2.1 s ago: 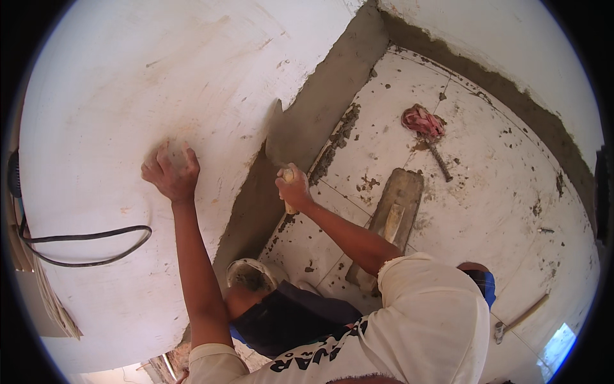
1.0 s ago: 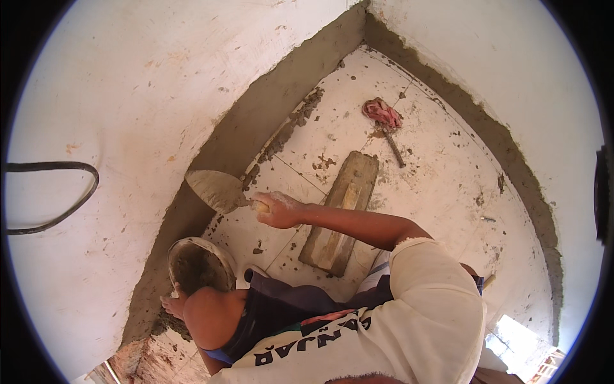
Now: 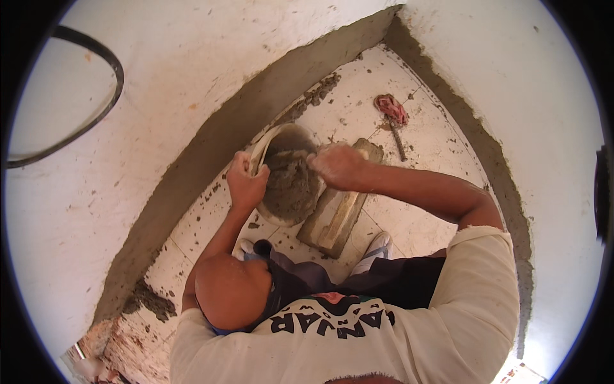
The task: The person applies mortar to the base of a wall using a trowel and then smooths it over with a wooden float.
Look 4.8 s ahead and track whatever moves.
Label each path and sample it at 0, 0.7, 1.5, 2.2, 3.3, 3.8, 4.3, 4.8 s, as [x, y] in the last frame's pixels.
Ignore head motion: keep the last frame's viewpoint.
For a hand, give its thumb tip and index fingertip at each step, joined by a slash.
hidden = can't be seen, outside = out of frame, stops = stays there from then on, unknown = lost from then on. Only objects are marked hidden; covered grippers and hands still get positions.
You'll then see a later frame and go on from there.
metal trowel with wooden handle: [299, 171] [302, 187] [324, 155] [305, 171] [308, 192] [316, 141] [298, 194] [312, 175]
white mortar bucket: [288, 175] [288, 170] [289, 172] [289, 168] [295, 174] [292, 173] [287, 170] [262, 173]
left hand: [263, 167]/[252, 165] [262, 161]/[251, 161] [271, 163]/[259, 161] [267, 159]/[254, 160] [276, 163]/[263, 163] [270, 165]/[256, 166] [264, 163]/[251, 164] [223, 178]/[217, 188]
right hand: [324, 168]/[324, 167] [326, 200]/[317, 182] [352, 176]/[348, 161] [338, 188]/[332, 172] [333, 201]/[326, 187] [349, 166]/[344, 155] [319, 210]/[316, 193] [346, 198]/[342, 193]

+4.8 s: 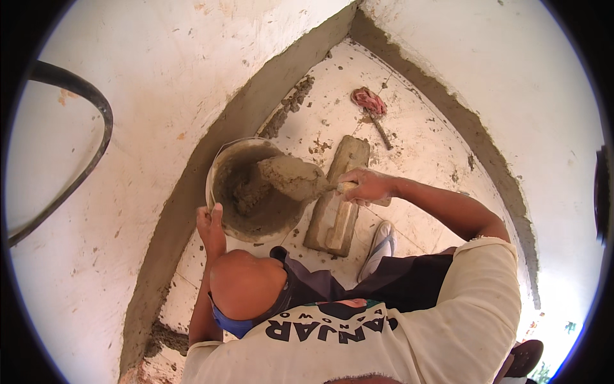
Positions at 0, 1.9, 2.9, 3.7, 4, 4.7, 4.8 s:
metal trowel with wooden handle: [307, 182] [331, 30] [337, 32] [333, 43] [304, 48] [322, 49] [326, 46]
white mortar bucket: [255, 190] [263, 179] stops
left hand: [218, 204]/[214, 215] [206, 66]/[205, 53] [203, 64]/[202, 53] [202, 61]/[203, 52] [193, 64]/[193, 56] [203, 61]/[202, 55] [199, 63]/[198, 56]
right hand: [346, 198]/[339, 194] [309, 47]/[319, 44] [334, 38]/[322, 43] [334, 49]/[324, 53] [304, 56]/[293, 63] [320, 56]/[310, 62] [325, 53]/[314, 58]

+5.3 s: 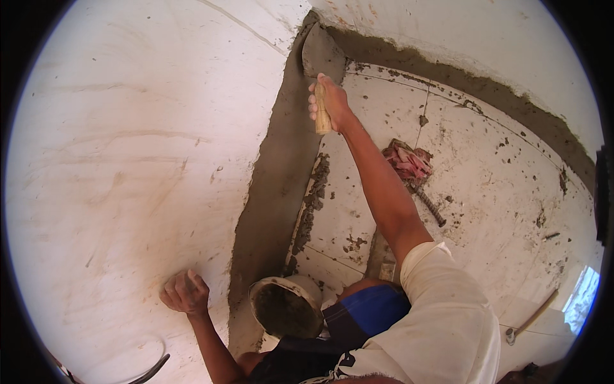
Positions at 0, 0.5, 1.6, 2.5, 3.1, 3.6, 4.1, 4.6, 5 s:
metal trowel with wooden handle: [322, 71] [298, 94] [318, 129] [294, 127] [321, 133] [303, 129] [275, 173] [281, 208] [304, 295]
white mortar bucket: [287, 307] [287, 307] [287, 307] [287, 307] [287, 307] [287, 307] [287, 307] [288, 297] [305, 295]
left hand: [187, 270]/[180, 273] [185, 269]/[178, 271] [185, 270]/[179, 272] [184, 270]/[178, 272] [186, 269]/[179, 271] [189, 268]/[182, 271] [209, 278]/[201, 277] [258, 308]/[250, 304] [265, 298]/[267, 302]
right hand: [320, 75]/[312, 90] [300, 108]/[298, 122] [324, 136]/[317, 149] [299, 141]/[299, 150] [323, 139]/[316, 151] [302, 138]/[294, 152] [281, 186]/[277, 199] [297, 227]/[297, 230] [341, 282]/[336, 271]

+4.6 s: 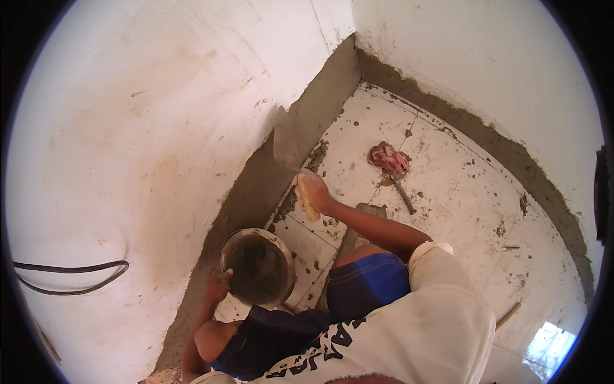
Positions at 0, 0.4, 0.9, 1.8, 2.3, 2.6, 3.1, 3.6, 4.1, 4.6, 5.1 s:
metal trowel with wooden handle: [290, 159] [283, 252] [305, 237] [322, 254] [306, 266] [323, 187] [421, 110] [347, 79] [355, 83] [354, 93] [355, 96]
white mortar bucket: [257, 268] [280, 260] [290, 258] [292, 257] [284, 255] [265, 272] [259, 265] stops
left hand: [225, 271]/[217, 268] [241, 252]/[241, 259] [269, 240]/[260, 243] [269, 240]/[261, 241] [249, 248]/[246, 254] [230, 276]/[226, 279] [190, 191]/[186, 182] [192, 185]/[180, 175] [195, 180]/[186, 170] [200, 177]/[192, 167] [196, 180]/[187, 171]
right hand: [299, 177]/[296, 184] [323, 241]/[319, 232] [336, 236]/[339, 231] [345, 250]/[340, 239] [336, 270]/[331, 267] [344, 214]/[337, 209] [382, 119]/[393, 118] [326, 100]/[336, 94] [355, 99]/[356, 99] [355, 103]/[357, 107] [359, 107]/[359, 111]

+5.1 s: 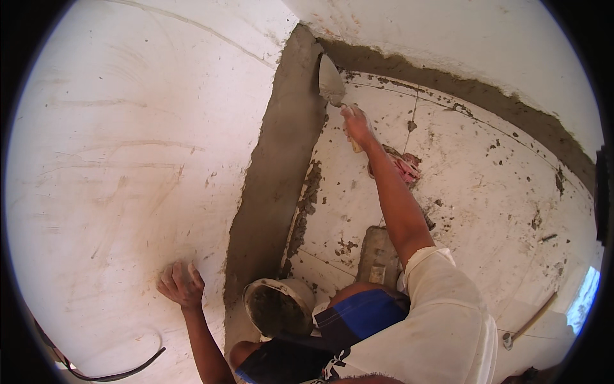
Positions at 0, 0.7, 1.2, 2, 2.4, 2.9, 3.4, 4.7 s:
metal trowel with wooden handle: [334, 94] [325, 95] [310, 97] [313, 77] [304, 69] [324, 91] [332, 96] [323, 102]
left hand: [189, 264]/[176, 261] [187, 266]/[176, 263] [182, 280]/[171, 277] [189, 263]/[178, 262] stops
right hand: [342, 109]/[345, 110] [332, 105]/[329, 115] [317, 108]/[322, 112] [314, 83]/[306, 94] [308, 77]/[300, 89] [342, 106]/[332, 114] [340, 99]/[331, 107] [329, 108]/[322, 119]

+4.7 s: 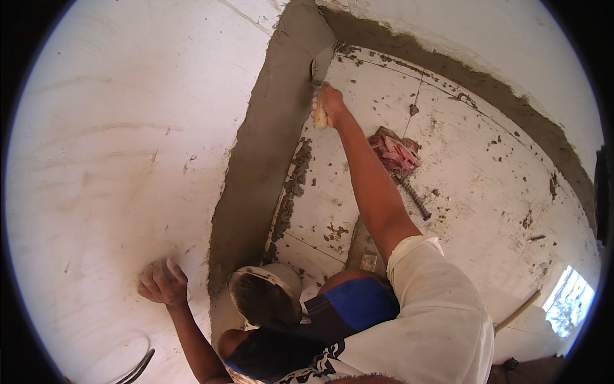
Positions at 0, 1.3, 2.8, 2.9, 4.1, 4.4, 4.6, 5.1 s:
metal trowel with wooden handle: [319, 75] [295, 91] [266, 343] stops
white mortar bucket: [266, 296] [266, 296] [266, 296] [266, 296] [258, 336] [247, 342] stops
long wooden float: [366, 254] [366, 254] [366, 254] [366, 254] [303, 196] [285, 221] [274, 227] [253, 239]
left hand: [166, 258]/[157, 260] [169, 255]/[159, 257] [224, 288]/[214, 283] [227, 293]/[218, 288] [259, 352]/[258, 352] [238, 349]/[233, 350] [219, 352]/[215, 350] outside/[227, 380]
right hand: [324, 82]/[314, 93] [299, 101]/[288, 115] [347, 259]/[358, 244] [355, 259]/[370, 245] [289, 198]/[296, 187] [282, 223]/[277, 220] [275, 226]/[271, 226] [247, 249]/[247, 248]

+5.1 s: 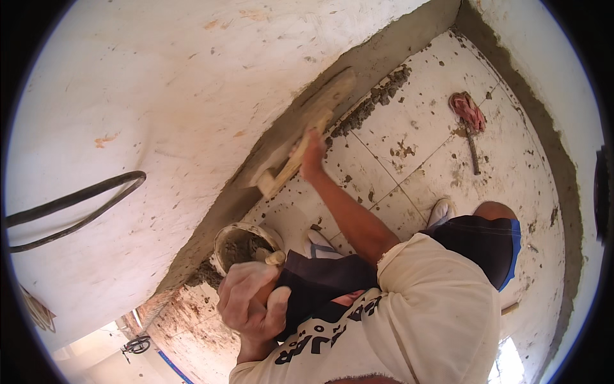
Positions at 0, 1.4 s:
long wooden float: [305, 132] [340, 95]
left hand: [292, 279]/[269, 267] [286, 252]/[264, 236]
right hand: [312, 129]/[309, 130] [355, 81]/[356, 86]

